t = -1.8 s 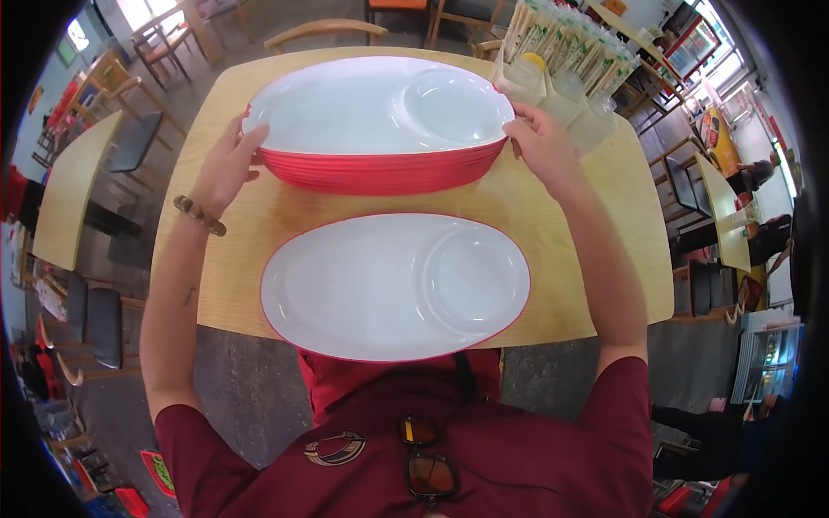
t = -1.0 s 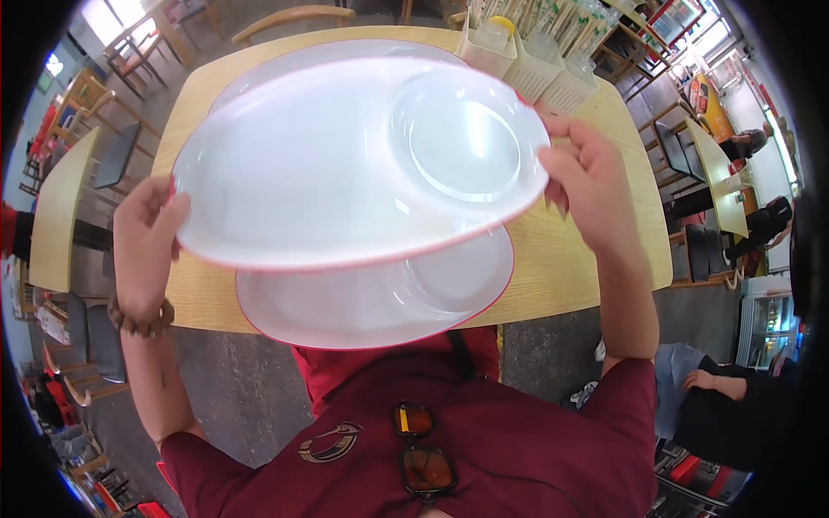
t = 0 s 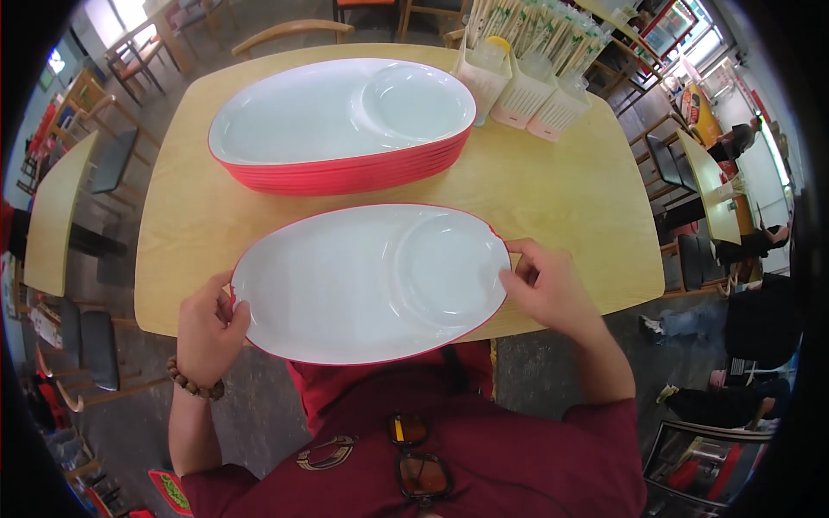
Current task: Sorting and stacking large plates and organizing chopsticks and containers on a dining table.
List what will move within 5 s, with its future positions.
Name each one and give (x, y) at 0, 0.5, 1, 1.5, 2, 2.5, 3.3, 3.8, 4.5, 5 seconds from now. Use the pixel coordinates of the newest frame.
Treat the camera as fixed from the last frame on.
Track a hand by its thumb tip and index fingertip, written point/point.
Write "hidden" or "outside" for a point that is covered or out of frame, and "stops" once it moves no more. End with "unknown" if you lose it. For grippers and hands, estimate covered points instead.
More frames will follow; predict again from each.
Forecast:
red and white oval plate: (342, 113) (344, 110) (344, 108) (367, 265) (370, 284) (372, 282) (370, 279) (370, 279) (370, 279) hidden
red and white oval plate: hidden hidden hidden (344, 116) (344, 116) (344, 116) (344, 116) (343, 113) (360, 245) (367, 281)
left hand: (239, 304)/(238, 275) (227, 134)/(219, 130) (213, 142)/(219, 123) (214, 294)/(211, 272) (234, 315)/(224, 276) (231, 313)/(226, 278) (223, 168)/(209, 157) (220, 141)/(221, 125) (204, 276)/(201, 252) (229, 308)/(225, 288)
right hand: (508, 268)/(506, 244) (465, 110)/(466, 98) (473, 115)/(464, 96) (521, 251)/(516, 225) (503, 278)/(498, 242) (494, 274)/(498, 252) (483, 153)/(487, 154) (460, 116)/(464, 113) (526, 240)/(522, 211) (508, 279)/(507, 247)

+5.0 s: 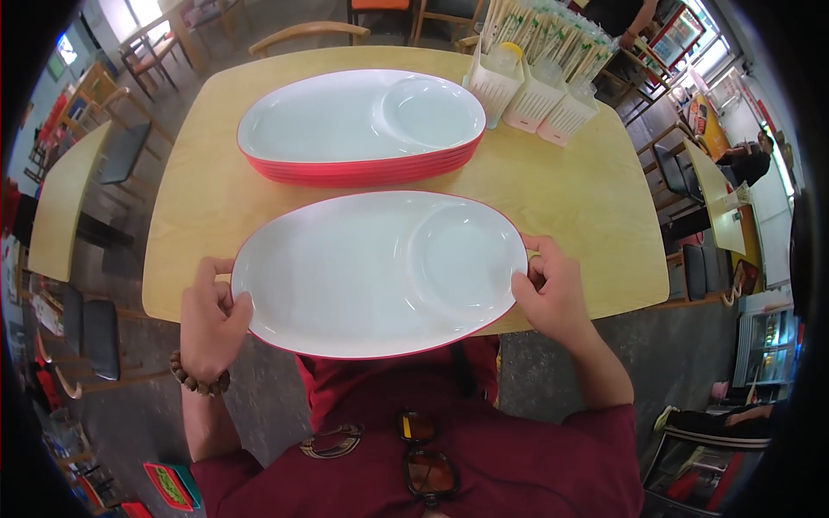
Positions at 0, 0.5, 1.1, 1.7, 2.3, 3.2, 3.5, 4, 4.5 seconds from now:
red and white oval plate: (361, 117) (361, 117) (362, 117) (377, 249) (380, 277) (379, 273) (379, 273) hidden hidden
red and white oval plate: hidden hidden hidden (365, 121) (365, 121) (362, 119) (358, 139) (373, 275) (377, 274)
left hand: (241, 295)/(237, 275) (238, 160)/(231, 149) (242, 141)/(243, 126) (215, 271)/(213, 256) (230, 294)/(230, 283) (251, 144)/(248, 128) (209, 171)/(210, 155) (219, 298)/(220, 281) (220, 259)/(225, 259)
right hand: (518, 276)/(518, 245) (498, 144)/(501, 134) (482, 126)/(480, 113) (538, 249)/(535, 227) (525, 270)/(521, 239) (478, 130)/(476, 123) (512, 145)/(505, 129) (530, 268)/(522, 234) (531, 243)/(528, 228)

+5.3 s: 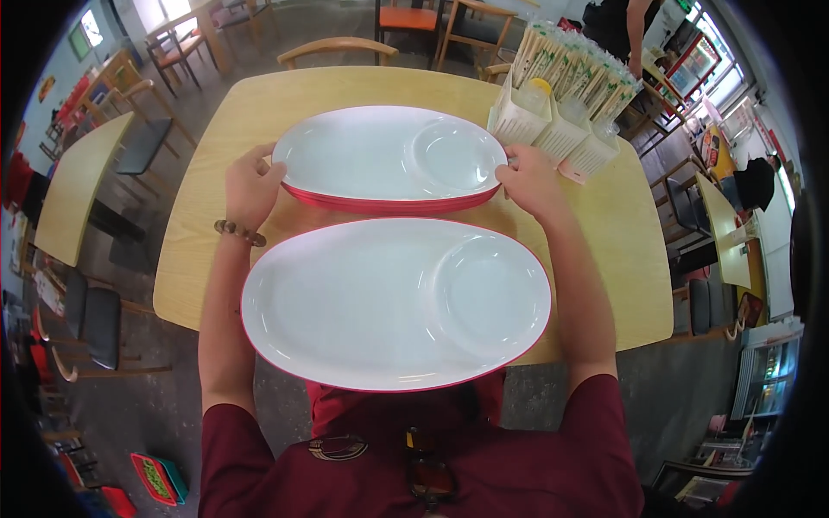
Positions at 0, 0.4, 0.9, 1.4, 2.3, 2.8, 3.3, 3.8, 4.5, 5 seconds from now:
red and white oval plate: (389, 153) (383, 141) (395, 294) (393, 304) (394, 300) (394, 300) hidden hidden hidden hidden
red and white oval plate: hidden hidden (394, 158) (394, 158) (388, 157) (389, 157) (391, 305) (401, 301) stops
left hand: (277, 167)/(277, 150) (234, 155)/(236, 138) (223, 309)/(218, 281) (236, 309)/(235, 294) (280, 168)/(274, 156) (211, 176)/(214, 162) (233, 313)/(227, 296) (244, 308)/(240, 295) (288, 169)/(280, 158) (218, 179)/(223, 165)
right hand: (502, 170)/(497, 160) (530, 161)/(519, 147) (560, 295)/(549, 262) (553, 292)/(548, 269) (497, 171)/(494, 169) (563, 165)/(551, 154) (557, 297)/(547, 276) (555, 235)/(550, 229) (494, 174)/(491, 169) (564, 167)/(545, 149)

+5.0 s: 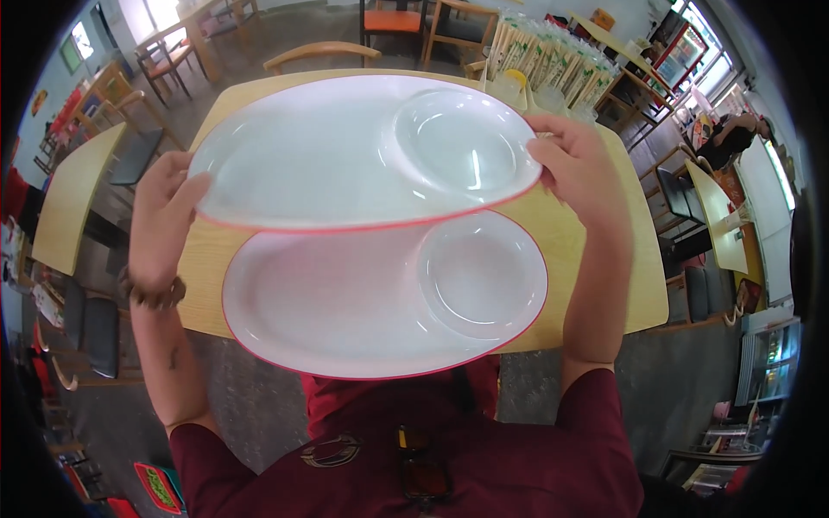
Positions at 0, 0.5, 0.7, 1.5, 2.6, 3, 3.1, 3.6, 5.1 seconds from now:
red and white oval plate: (365, 153) (384, 292) (383, 289) (388, 282) hidden hidden hidden hidden (351, 123)
red and white oval plate: hidden (369, 159) (369, 159) (374, 159) (375, 278) (380, 281) (378, 283) (380, 281) (346, 86)
left hand: (206, 178)/(212, 166) (228, 307)/(226, 289) (228, 304)/(227, 284) (284, 175)/(279, 170) (213, 300)/(211, 257) (218, 302)/(222, 261) (209, 307)/(226, 272) (207, 323)/(234, 288) (228, 114)/(237, 103)
right hand: (536, 150)/(517, 134) (554, 273)/(540, 240) (548, 271)/(536, 243) (474, 174)/(472, 169) (559, 262)/(542, 212) (547, 275)/(538, 238) (549, 274)/(535, 245) (551, 282)/(518, 275) (459, 88)/(456, 80)

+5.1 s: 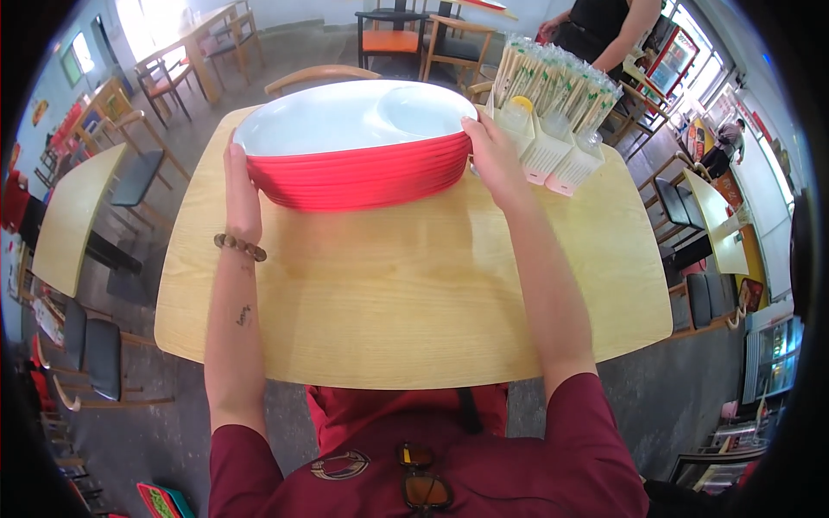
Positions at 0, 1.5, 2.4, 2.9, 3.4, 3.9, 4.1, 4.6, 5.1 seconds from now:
red and white oval plate: (359, 154) (361, 129) stops
red and white oval plate: (355, 118) (397, 271) (405, 299) stops
left hand: (233, 145)/(241, 132) (253, 284)/(246, 277) (248, 163)/(244, 157) (236, 178)/(241, 162) stops
right hand: (467, 119)/(463, 108) (534, 235)/(533, 228) (560, 480)/(592, 447) outside/(573, 487) outside/(574, 474) outside/(563, 495) outside/(562, 495) outside/(558, 480) outside/(568, 489)

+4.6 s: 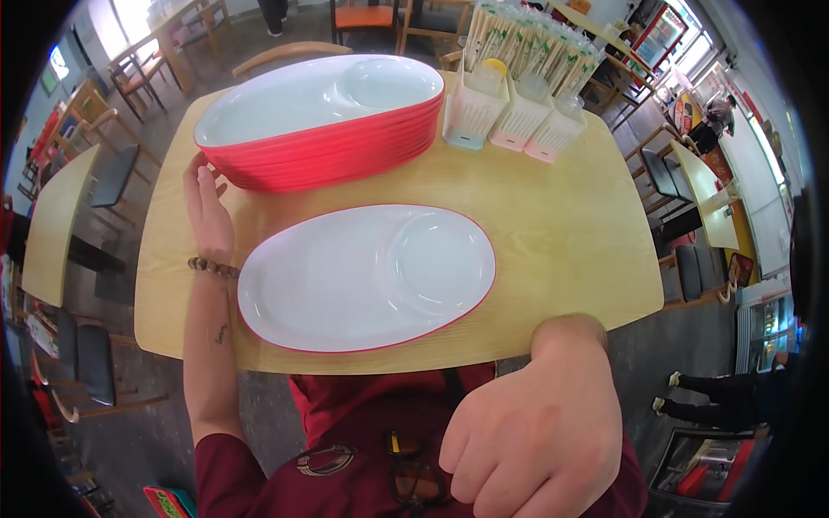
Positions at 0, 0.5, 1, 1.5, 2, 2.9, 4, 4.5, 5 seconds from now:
right hand: outside/(538, 480) outside/(549, 492) outside/(541, 487) outside/(538, 495) outside/(559, 467) outside/(537, 490) outside/(548, 488) outside/(532, 492) outside/(530, 486)

